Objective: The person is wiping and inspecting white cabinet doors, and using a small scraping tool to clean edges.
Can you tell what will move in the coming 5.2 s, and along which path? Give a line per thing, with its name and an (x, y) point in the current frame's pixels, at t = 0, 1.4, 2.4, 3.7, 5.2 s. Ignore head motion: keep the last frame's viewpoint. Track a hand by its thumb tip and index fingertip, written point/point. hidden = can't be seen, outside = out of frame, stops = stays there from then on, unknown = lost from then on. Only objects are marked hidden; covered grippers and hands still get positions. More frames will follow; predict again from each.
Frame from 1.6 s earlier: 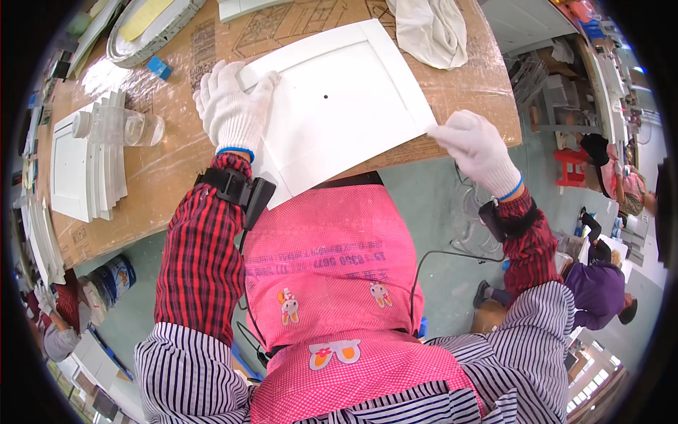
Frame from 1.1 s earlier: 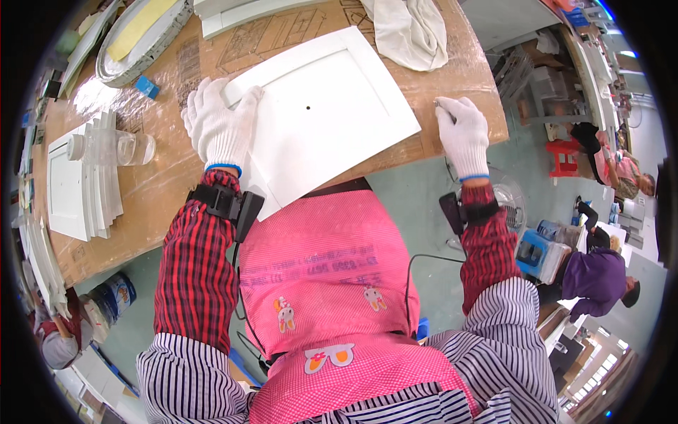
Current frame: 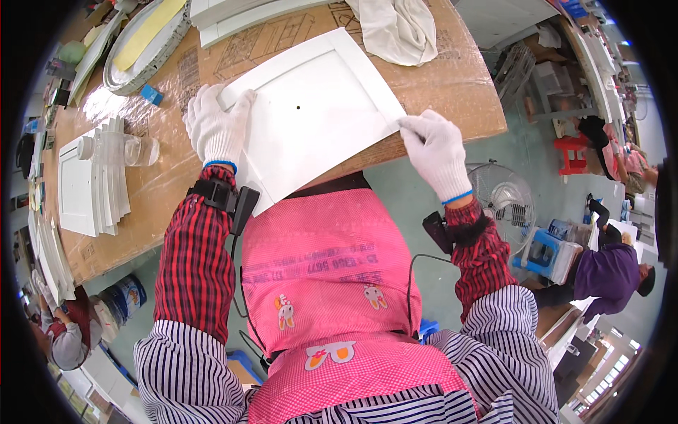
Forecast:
white cabinet door: (299, 110) (287, 91) (301, 91) stops
small scraping blade tool: (408, 128) (452, 115) hidden (400, 101) hidden
left hand: (247, 93)/(218, 87) (270, 141)/(232, 143) (280, 115)/(250, 87) stops
right hand: (409, 126)/(406, 122) (449, 115)/(454, 103) (392, 119)/(391, 111) (401, 111)/(401, 105) (362, 147)/(356, 134)

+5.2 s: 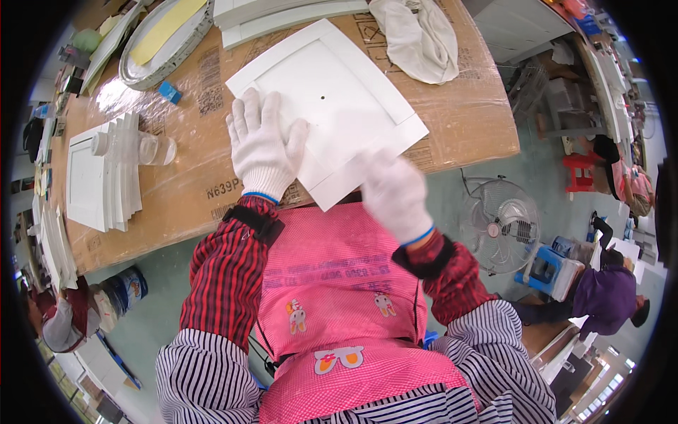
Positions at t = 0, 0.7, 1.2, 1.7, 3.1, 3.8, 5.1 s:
right hand: (380, 161)/(375, 149) (435, 129)/(432, 123) (420, 140)/(418, 128) (420, 133)/(419, 119) (328, 200)/(317, 190) (363, 199)/(352, 189) (420, 171)/(403, 161)

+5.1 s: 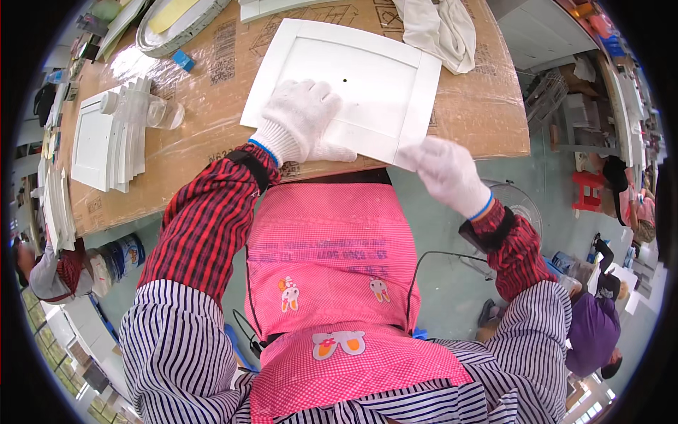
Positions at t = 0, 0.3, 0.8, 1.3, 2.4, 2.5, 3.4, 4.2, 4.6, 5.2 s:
right hand: (424, 160)/(408, 146) (422, 167)/(405, 152) (422, 165)/(406, 150) (435, 135)/(420, 124) (416, 149)/(400, 137) (416, 164)/(399, 151) (420, 158)/(405, 143) (422, 159)/(406, 146) (422, 148)/(409, 133) (412, 155)/(401, 142)

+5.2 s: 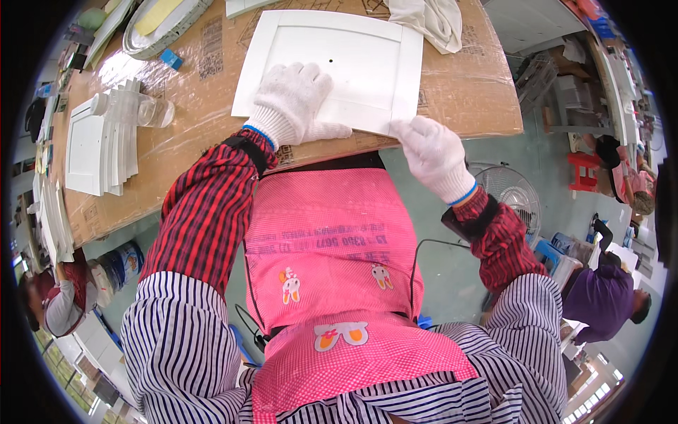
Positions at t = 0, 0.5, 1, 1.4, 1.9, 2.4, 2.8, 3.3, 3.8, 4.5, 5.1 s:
white cabinet door: (331, 67) (358, 80) stops
left hand: (343, 129)/(317, 87) (398, 132)/(371, 118) (324, 161)/(310, 125) (328, 163)/(313, 132) (304, 112)/(299, 90) (307, 114)/(308, 85) (299, 112)/(306, 85) (302, 112)/(309, 84) (300, 117)/(305, 86) (294, 115)/(305, 87) (298, 118)/(304, 89)
right hand: (408, 137)/(396, 125) (442, 108)/(441, 99) (412, 116)/(411, 105) (392, 131)/(389, 119) (378, 139)/(371, 123) (418, 121)/(414, 105) (398, 128)/(394, 108) (405, 140)/(400, 125) (405, 129)/(400, 116) (455, 119)/(458, 107) (466, 103)/(467, 96)

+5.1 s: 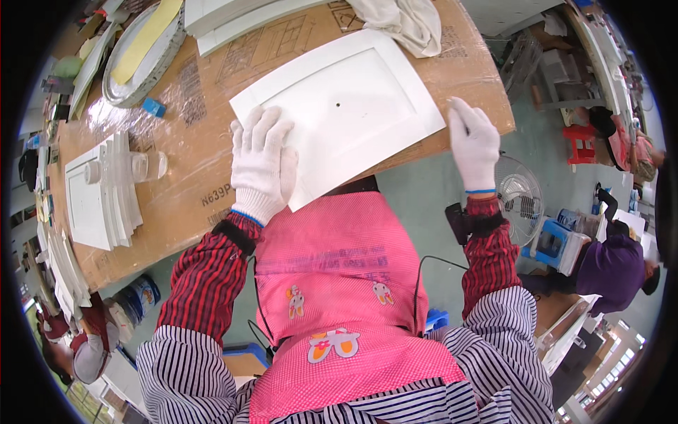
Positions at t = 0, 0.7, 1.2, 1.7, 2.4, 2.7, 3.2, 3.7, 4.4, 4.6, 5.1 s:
white cabinet door: (338, 108) (338, 106) (345, 105) (341, 108) (339, 108) (341, 108) (339, 119) (328, 132) (333, 109) (350, 116) (222, 97)
small scraping blade tool: hidden hidden hidden hidden hidden hidden hidden hidden (413, 206) (438, 217) (428, 203)
left hand: (288, 152)/(289, 124) (288, 141)/(289, 119) (286, 132)/(294, 117) (274, 126)/(281, 111) (258, 133)/(264, 114) (265, 133)/(270, 115) (274, 169)/(280, 147) (275, 222)/(285, 201) (341, 152)/(373, 122) (332, 173)/(368, 141) (188, 186)/(178, 151)
right hand: (453, 111)/(453, 101) (368, 154)/(366, 137) (355, 168)/(348, 152) (375, 162)/(371, 145) (336, 188)/(324, 174) (435, 109)/(433, 99) (387, 150)/(384, 129) (431, 136)/(435, 124) (422, 186)/(419, 176) (446, 195)/(441, 189) (434, 184)/(424, 174)

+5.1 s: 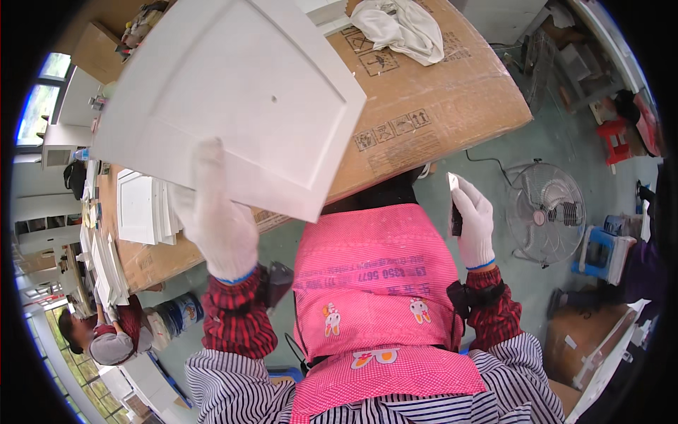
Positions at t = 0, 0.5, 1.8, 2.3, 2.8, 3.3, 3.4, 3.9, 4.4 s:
white cabinet door: (254, 101) (286, 139) (273, 160) (288, 150) (287, 152) (280, 164) (288, 160) (237, 164) (240, 181)
small scraping blade tool: (454, 204) (380, 129) (412, 180) (347, 103) (332, 175) (354, 218) (347, 219) (398, 184) (339, 132)
left hand: (227, 169)/(220, 138) (295, 184)/(287, 179) (256, 175)/(253, 162) (271, 181)/(281, 156) (274, 182)/(280, 164) (251, 216)/(269, 178) (306, 260)/(293, 211) (181, 216)/(185, 194) (193, 170)/(221, 142)
right hand: (457, 183)/(449, 177) (384, 130)/(380, 122) (407, 168)/(401, 163) (347, 104)/(345, 98) (349, 190)/(345, 182) (352, 198)/(343, 204) (344, 202)/(335, 206) (395, 175)/(389, 173) (350, 134)/(347, 125)

